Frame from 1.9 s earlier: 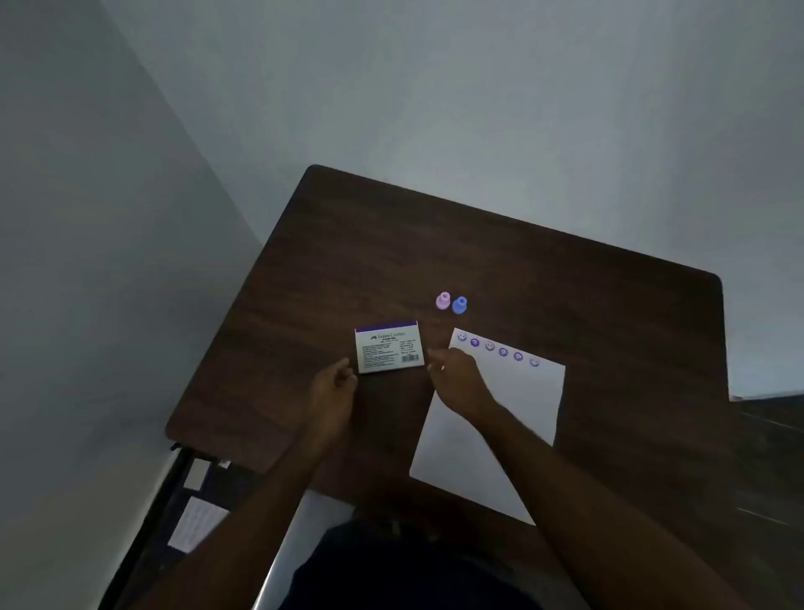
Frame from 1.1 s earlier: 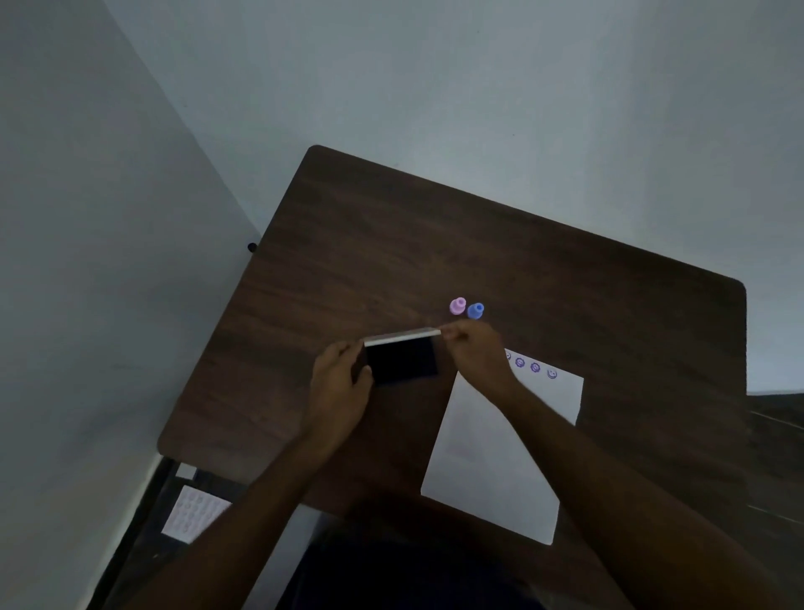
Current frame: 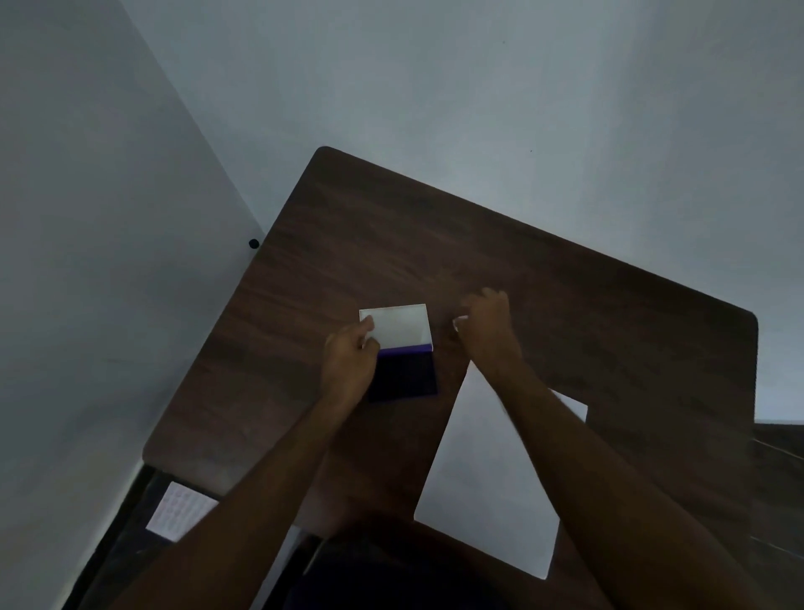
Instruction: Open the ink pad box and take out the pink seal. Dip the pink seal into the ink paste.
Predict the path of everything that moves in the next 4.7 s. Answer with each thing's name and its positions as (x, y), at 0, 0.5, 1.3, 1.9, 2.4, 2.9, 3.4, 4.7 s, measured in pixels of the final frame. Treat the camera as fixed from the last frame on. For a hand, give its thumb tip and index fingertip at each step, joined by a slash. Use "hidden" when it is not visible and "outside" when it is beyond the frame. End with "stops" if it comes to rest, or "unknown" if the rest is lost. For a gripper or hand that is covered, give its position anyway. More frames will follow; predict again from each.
pink seal stamp: (459, 323) (459, 320) (448, 345) (421, 344) (384, 358) (400, 348) (428, 353) (401, 370)
pink round stamp cap: hidden (452, 323) (438, 343) (376, 354) (334, 374) hidden hidden hidden
left hand: (368, 338)/(366, 317) (392, 341)/(398, 321) (437, 350)/(435, 329) (379, 362)/(374, 340) (341, 380)/(335, 366) (347, 368)/(341, 343) (427, 374)/(414, 333) (400, 383)/(391, 354)
right hand: (457, 318)/(464, 309) (451, 320)/(458, 325) (450, 346)/(444, 332) (433, 348)/(423, 335) (393, 363)/(384, 348) (410, 358)/(392, 341) (437, 361)/(416, 342) (401, 368)/(409, 374)

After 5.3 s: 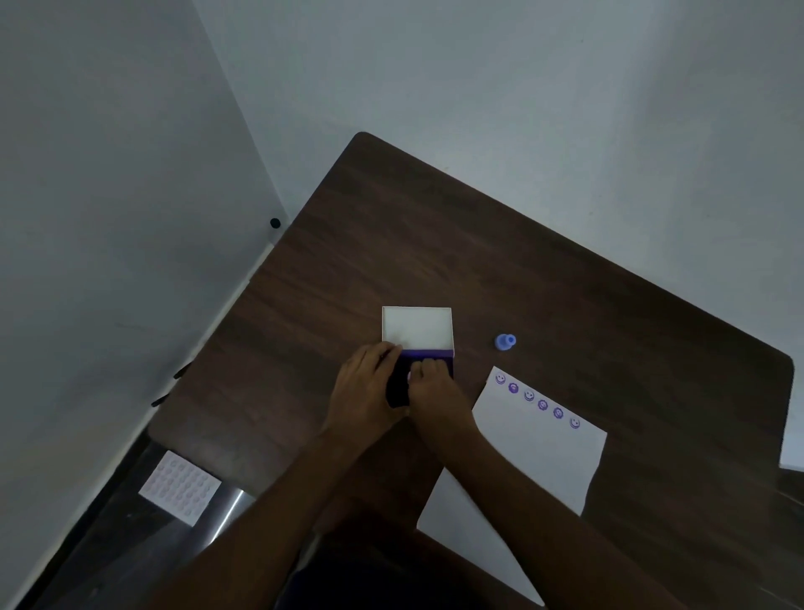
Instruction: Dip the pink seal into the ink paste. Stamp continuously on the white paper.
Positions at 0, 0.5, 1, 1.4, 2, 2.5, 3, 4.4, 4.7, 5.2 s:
pink seal stamp: (411, 376) hidden hidden hidden hidden (474, 379) (541, 393) (605, 437) (600, 439) (598, 435)
left hand: (415, 404)/(395, 348) (411, 399)/(395, 349) (407, 397)/(395, 349) (409, 401)/(394, 349) (409, 405)/(396, 349) (454, 407)/(439, 367) (510, 415)/(486, 373) (581, 455)/(575, 405) (578, 460)/(574, 407) (576, 461)/(572, 405)
right hand: (409, 407)/(413, 371) (408, 403)/(409, 370) (403, 406)/(408, 366) (405, 402)/(405, 366) (407, 398)/(405, 364) (486, 387)/(464, 371) (550, 408)/(510, 370) (602, 431)/(603, 440) (596, 433)/(600, 442) (595, 431)/(595, 440)

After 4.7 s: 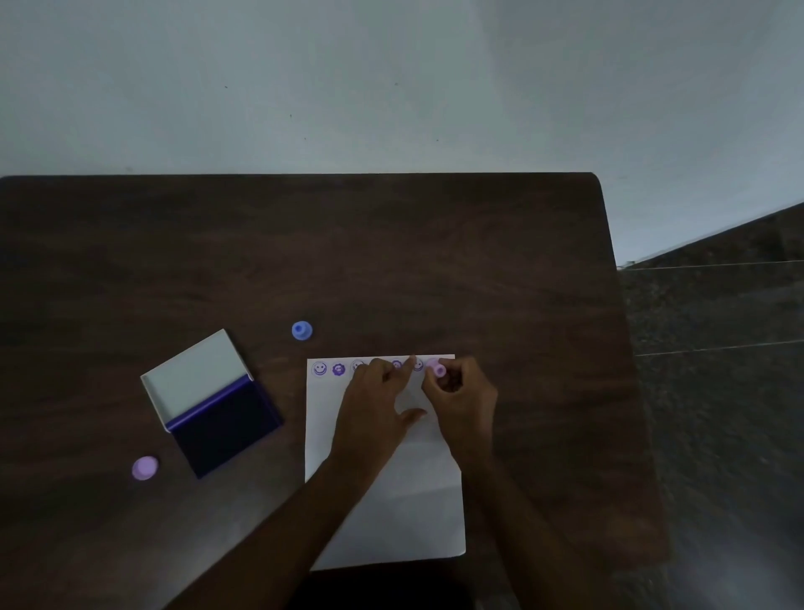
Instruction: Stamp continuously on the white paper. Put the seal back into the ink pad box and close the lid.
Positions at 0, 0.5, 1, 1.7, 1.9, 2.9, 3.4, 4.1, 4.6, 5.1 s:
pink seal stamp: (438, 370) (437, 367) (436, 365) hidden hidden (443, 439) (393, 432) (232, 461) (183, 497) (172, 499)
left hand: (429, 402)/(408, 350) (428, 404)/(405, 349) (428, 403)/(407, 348) (426, 401)/(408, 350) (426, 402)/(407, 351) (431, 409)/(407, 353) (362, 419)/(352, 386) (150, 504)/(145, 479) (152, 493)/(113, 471) (135, 474)/(131, 464)
right hand: (431, 367)/(441, 373) (430, 365)/(440, 371) (416, 379)/(435, 360) (411, 387)/(436, 346) (409, 390)/(435, 350) (425, 452)/(433, 442) (386, 431)/(383, 427) (243, 460)/(224, 454) (195, 491)/(174, 488) (186, 494)/(162, 493)

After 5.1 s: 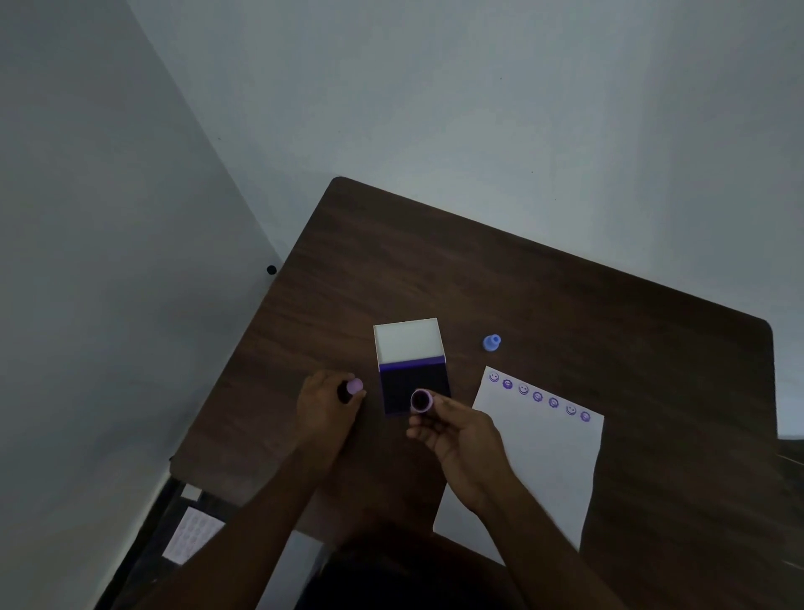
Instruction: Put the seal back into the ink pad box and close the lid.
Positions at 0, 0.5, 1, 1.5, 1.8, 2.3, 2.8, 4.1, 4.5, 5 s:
pink seal stamp: (422, 401) (409, 394) (409, 395) (408, 393) (413, 389) (415, 388) (441, 372) (466, 329) stops
pink round stamp cap: (354, 386) (386, 400) (386, 391) (391, 391) (400, 389) (404, 388) (430, 374) hidden hidden hidden
left hand: (361, 385)/(354, 379) (391, 411)/(388, 388) (393, 399)/(392, 374) (391, 387)/(406, 381) (404, 393)/(405, 370) (412, 396)/(409, 364) (421, 387)/(413, 352) (374, 351)/(378, 336) unknown
right hand: (433, 402)/(417, 395) (415, 392)/(404, 389) (416, 393)/(404, 390) (415, 393)/(406, 389) (414, 390)/(408, 384) (420, 391)/(415, 384) (448, 377)/(448, 367) (458, 329)/(463, 315) (440, 340)/(438, 328) (443, 338)/(436, 324)

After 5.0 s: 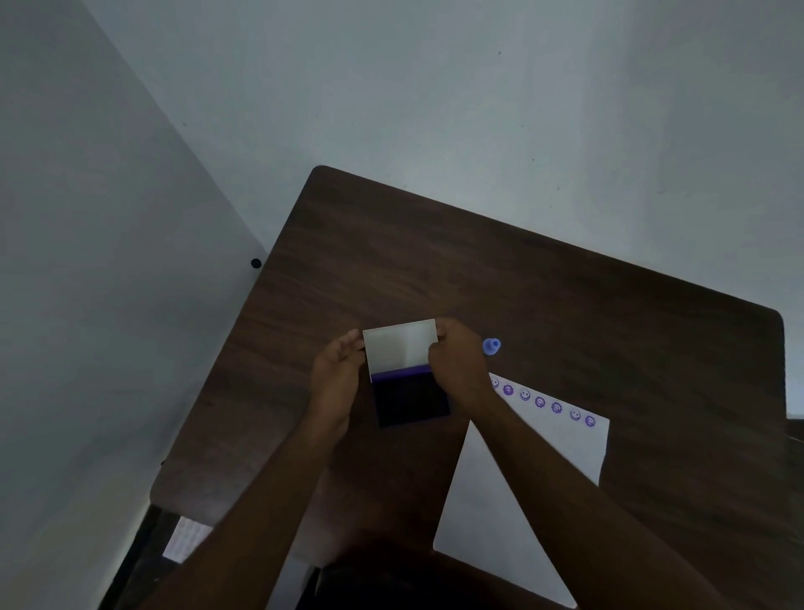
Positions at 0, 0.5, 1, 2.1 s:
ink pad box with hinged white lid: (406, 371) (410, 393) (411, 401) (410, 400)
left hand: (360, 353)/(358, 332) (337, 369)/(350, 356) (333, 394)/(351, 382) (360, 407)/(370, 395)
right hand: (436, 349)/(428, 332) (460, 351)/(454, 363) (464, 379)/(456, 380) (454, 386)/(448, 395)

